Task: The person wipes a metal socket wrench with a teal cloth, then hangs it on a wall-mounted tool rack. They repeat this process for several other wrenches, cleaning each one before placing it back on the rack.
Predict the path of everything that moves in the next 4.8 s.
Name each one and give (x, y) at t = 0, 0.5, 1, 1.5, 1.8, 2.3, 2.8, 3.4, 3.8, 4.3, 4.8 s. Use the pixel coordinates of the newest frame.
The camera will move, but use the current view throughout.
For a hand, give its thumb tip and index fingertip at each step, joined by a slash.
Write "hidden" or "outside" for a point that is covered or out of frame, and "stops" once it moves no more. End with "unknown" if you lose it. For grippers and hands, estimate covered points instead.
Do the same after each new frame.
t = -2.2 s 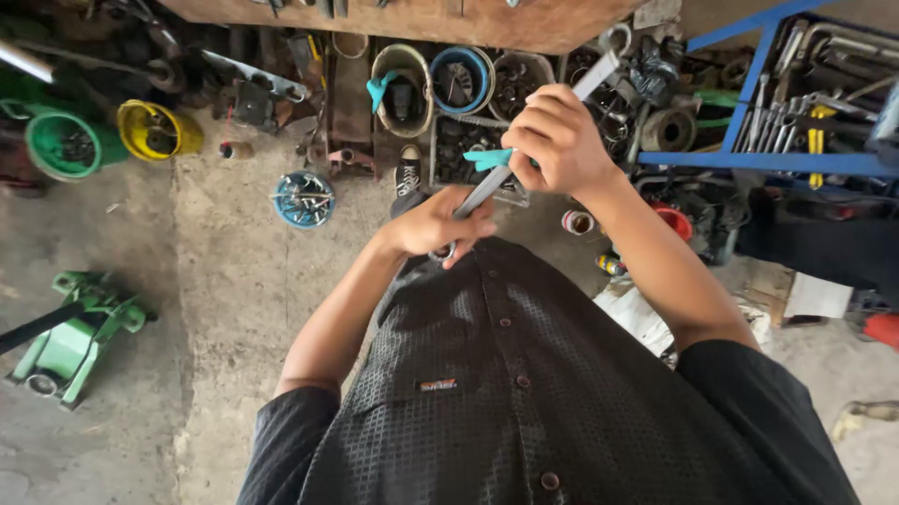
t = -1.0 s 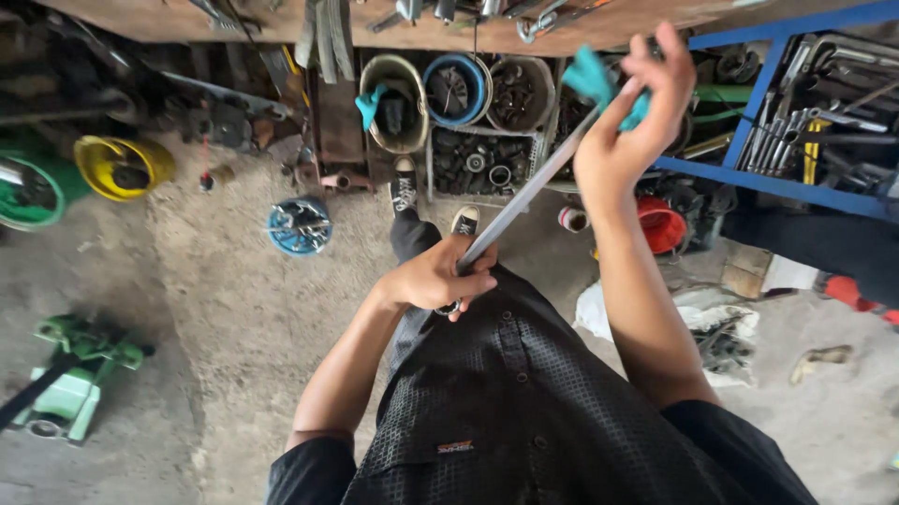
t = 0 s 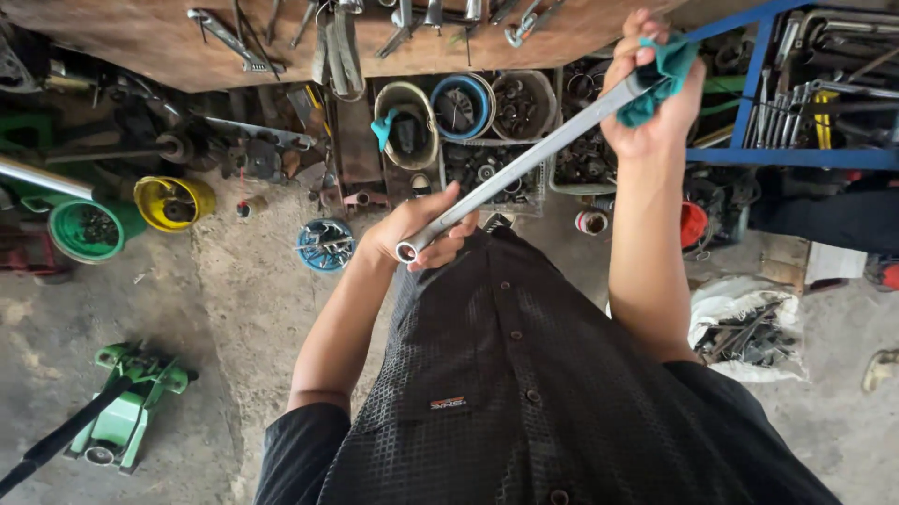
long silver ring wrench: (528, 159) (601, 136) (673, 144) (697, 164) (701, 150) (687, 121) (601, 144) (451, 150) (523, 137) (589, 151) (588, 148)
teal cloth: (657, 80) (735, 83) (771, 117) (819, 140) (788, 139) (662, 157) (606, 219) (671, 173) (616, 200) (560, 228) (569, 216)
left hand: (452, 181)/(454, 235) (471, 122)/(529, 207) (545, 106)/(593, 208) (557, 115)/(608, 219) (589, 121)/(624, 208) (627, 98)/(618, 126) (619, 7)/(634, 59) (420, 137)/(442, 126) (558, 131)/(559, 139) (649, 171)/(638, 171) (647, 114)/(628, 137)
right hand: (672, 38)/(649, 22) (795, 36)/(776, 50) (814, 72)/(807, 84) outside/(888, 76) (879, 111)/(818, 95) (710, 107)/(665, 150) (595, 182)/(596, 225) (715, 133)/(668, 142) (529, 158)/(523, 166) (546, 164)/(541, 164) (584, 142)/(572, 121)

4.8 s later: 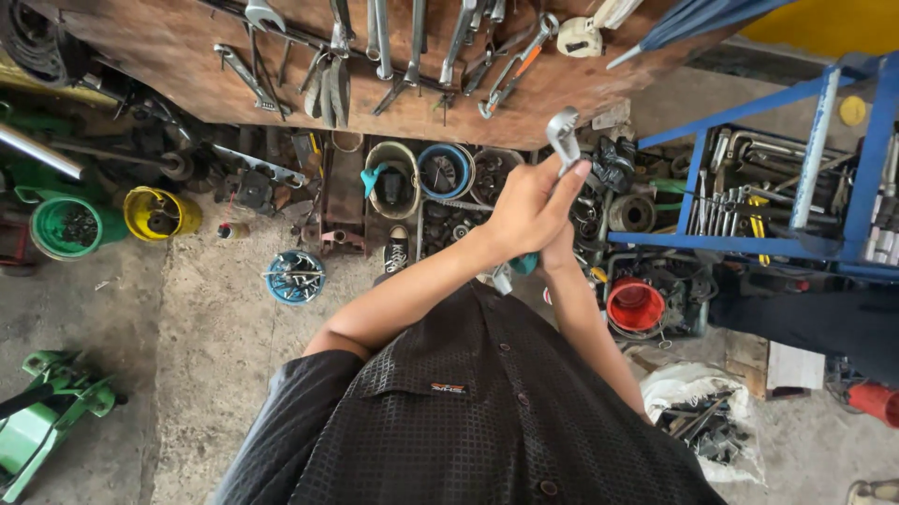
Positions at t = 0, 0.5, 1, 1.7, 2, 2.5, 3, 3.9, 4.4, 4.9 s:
long silver ring wrench: (539, 199) (609, 154) (618, 198) (636, 183) (613, 183) (558, 166) (561, 187) (585, 205) (579, 206) (547, 205)
teal cloth: (525, 262) (595, 184) (688, 186) (703, 156) (691, 131) (731, 94) (638, 126) (725, 140) (692, 137) (665, 168)
left hand: (578, 167)/(566, 186) (551, 208)/(555, 178) (545, 242)/(523, 266) (564, 230)/(543, 270) (536, 232)/(518, 270) (501, 223)/(496, 267) (508, 229)/(498, 264) (522, 249)/(519, 284) (513, 239)/(503, 259) (481, 238)/(473, 241)
right hand: (540, 199)/(532, 181) (633, 126)/(603, 161) (765, 112)/(715, 150) (809, 104)/(725, 90) (846, 96)/(729, 86) (843, 59)/(822, 48) (657, 40)/(637, 98) (745, 92)/(730, 116) (778, 94)/(707, 113) (685, 93)/(656, 145)

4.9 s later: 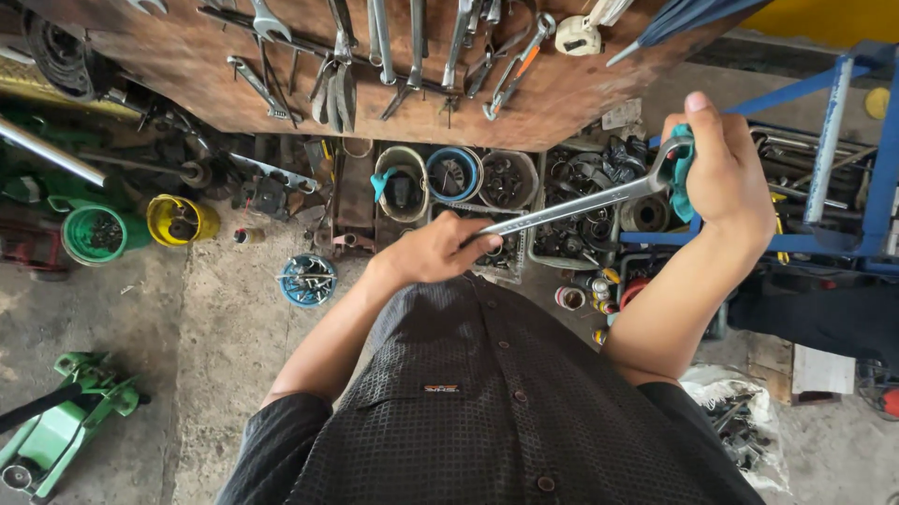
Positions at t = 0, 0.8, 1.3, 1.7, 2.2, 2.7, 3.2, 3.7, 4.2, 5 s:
long silver ring wrench: (562, 210) (562, 127) (590, 173) (584, 138) (495, 171) (397, 183) (457, 185) (428, 140) (424, 124) (502, 132)
teal cloth: (683, 171) (561, 153) (660, 127) (577, 172) (500, 203) (510, 216) (474, 256) (461, 255) (502, 200) (512, 164)
left hand: (496, 244)/(488, 247) (533, 189)/(536, 227) (526, 213)/(520, 238) (514, 152)/(549, 195) (501, 107)/(507, 131) (336, 135)/(363, 143) (449, 142)/(471, 156) (420, 42)/(445, 69) (377, 30)/(409, 50) (514, 100)/(513, 94)
right hand: (702, 96)/(674, 148) (548, 128)/(543, 141) (691, 78)/(665, 116) (552, 143)/(548, 164) (472, 206)/(495, 227) (483, 212)/(485, 229) (471, 202)/(455, 240) (438, 242)/(447, 261) (469, 199)/(493, 207) (482, 166)/(488, 150)

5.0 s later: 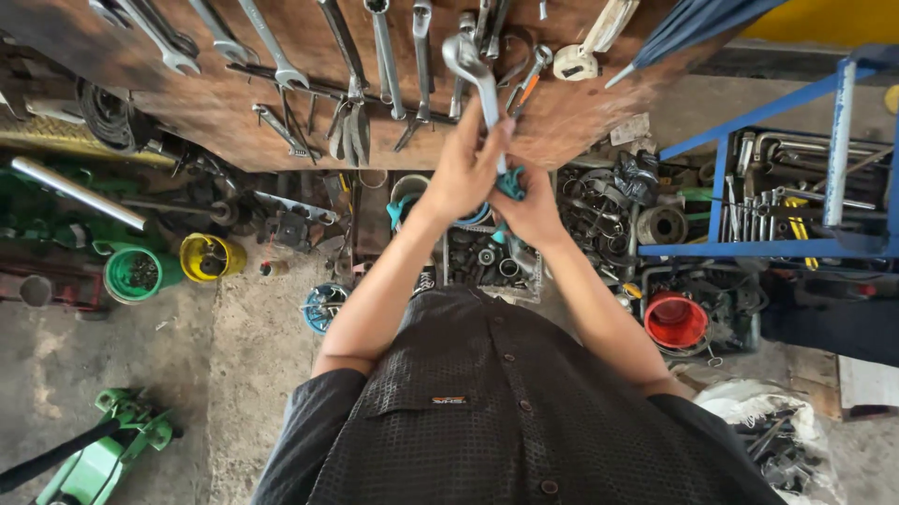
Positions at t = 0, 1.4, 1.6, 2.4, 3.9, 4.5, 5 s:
long silver ring wrench: (499, 154) (608, 162) (631, 191) (623, 177) (616, 175) (618, 181) (625, 194)
teal cloth: (511, 184) (591, 190) (716, 153) (552, 246) hidden hidden hidden
left hand: (506, 125)/(506, 119) (549, 221)/(539, 249) (556, 236)/(542, 260) (545, 226)/(548, 265) (534, 231)/(523, 268) (537, 235)/(528, 273) (544, 236)/(533, 272)
right hand: (483, 187)/(488, 172) (568, 157)/(561, 168) (712, 102)/(691, 120) (550, 218)/(554, 188) (586, 185)/(599, 164) (576, 207)/(587, 192) (683, 130)/(689, 134)

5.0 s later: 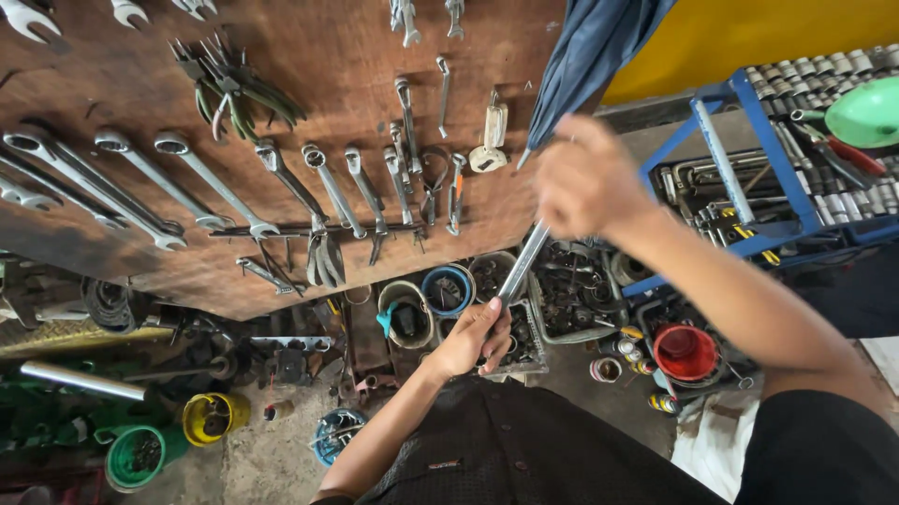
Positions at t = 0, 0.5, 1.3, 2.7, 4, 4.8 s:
long silver ring wrench: (534, 245) (489, 239) (469, 286) (491, 269) (500, 273) (500, 276)
teal cloth: hidden hidden (498, 300) (520, 196) (530, 222) (534, 214)
left hand: (492, 299)/(496, 333) (461, 294)/(471, 326) (447, 282)/(435, 257) (491, 308)/(487, 325) (476, 311)/(468, 340) (474, 316)/(465, 342)
right hand: (540, 190)/(548, 190) (494, 182)/(503, 180) (466, 267)/(477, 301) (484, 182)/(511, 173) (554, 170)/(507, 207) (556, 220)/(548, 201)

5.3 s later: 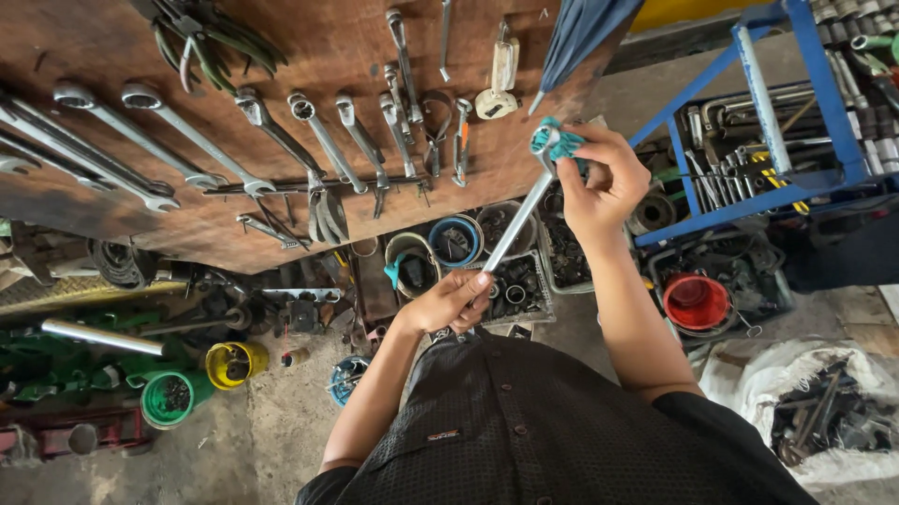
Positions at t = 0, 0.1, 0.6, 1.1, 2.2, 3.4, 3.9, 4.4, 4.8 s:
long silver ring wrench: (511, 236) (510, 234) (513, 238) (523, 242) (520, 210) (400, 204) (445, 228) (475, 243) (475, 242)
teal cloth: (559, 146) (544, 144) (569, 165) (582, 159) (515, 216) (496, 250) (523, 216) (532, 201) (529, 237)
left hand: (483, 275)/(470, 305) (482, 277)/(469, 306) (479, 279)/(465, 309) (484, 287)/(469, 315) (504, 252)/(498, 286) (303, 149)/(332, 144) (417, 205)/(339, 205) (469, 243)/(479, 268) (469, 239)/(481, 265)
right hand: (561, 153)/(578, 147) (559, 157)/(566, 146) (570, 174)/(576, 141) (582, 163)/(598, 160) (532, 198)/(510, 195) (494, 232)/(483, 239) (514, 206)/(507, 216) (534, 188)/(515, 196) (538, 210)/(505, 191)

